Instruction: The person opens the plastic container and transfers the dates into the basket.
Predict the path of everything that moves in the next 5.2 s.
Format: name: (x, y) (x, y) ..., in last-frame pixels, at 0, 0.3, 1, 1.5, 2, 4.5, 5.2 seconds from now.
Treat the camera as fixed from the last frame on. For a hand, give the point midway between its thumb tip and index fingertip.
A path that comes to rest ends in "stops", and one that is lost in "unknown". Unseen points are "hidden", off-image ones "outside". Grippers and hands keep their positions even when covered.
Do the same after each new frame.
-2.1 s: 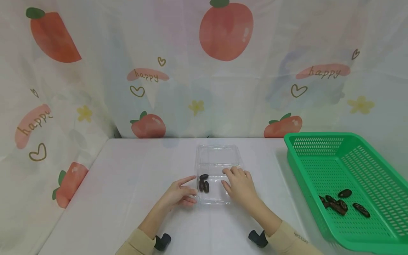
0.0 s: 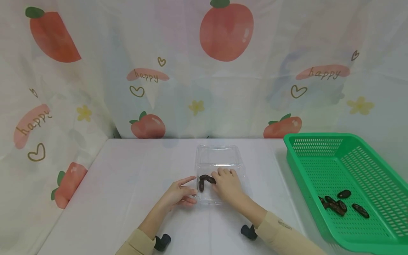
dark brown date: (211, 180) (218, 176) (258, 168) (287, 173) (315, 175) (363, 203) (363, 203)
right hand: (220, 181) (229, 178) (268, 173) (296, 177) (323, 180) unknown

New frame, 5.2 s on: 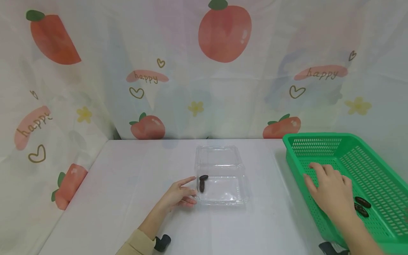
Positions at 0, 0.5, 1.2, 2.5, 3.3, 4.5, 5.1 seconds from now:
dark brown date: (202, 186) (202, 186) (202, 186) (203, 189) (205, 189) (241, 173) (280, 171)
right hand: (313, 172) (271, 173) (222, 178) (211, 186) (213, 187) (253, 174) (290, 173)

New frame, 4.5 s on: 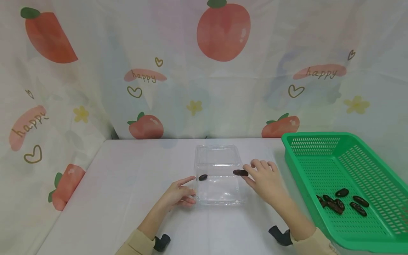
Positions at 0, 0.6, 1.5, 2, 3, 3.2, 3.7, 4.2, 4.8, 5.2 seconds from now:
dark brown date: (240, 173) (279, 171) (325, 186) (333, 201) (338, 220) stops
right hand: (252, 174) (289, 173) (333, 189) (341, 203) (333, 206) (331, 198) (308, 182) (267, 176) (235, 174) (219, 177)

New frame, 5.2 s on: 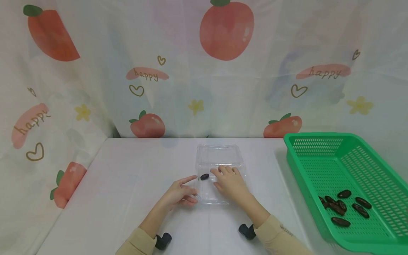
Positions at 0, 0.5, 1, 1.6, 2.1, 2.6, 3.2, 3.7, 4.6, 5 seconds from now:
dark brown date: (205, 176) (205, 176) (205, 176) (204, 179) (204, 179) (206, 177) (227, 172) (260, 170) (313, 179) (324, 186)
right hand: (220, 177) (215, 179) (215, 178) (213, 179) (213, 179) (216, 178) (238, 175) (270, 172) (321, 183) (331, 189)

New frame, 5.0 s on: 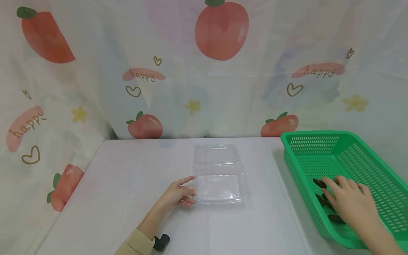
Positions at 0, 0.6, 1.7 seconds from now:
dark brown date: (320, 183) (323, 196) hidden
right hand: (328, 186) (329, 198) unknown

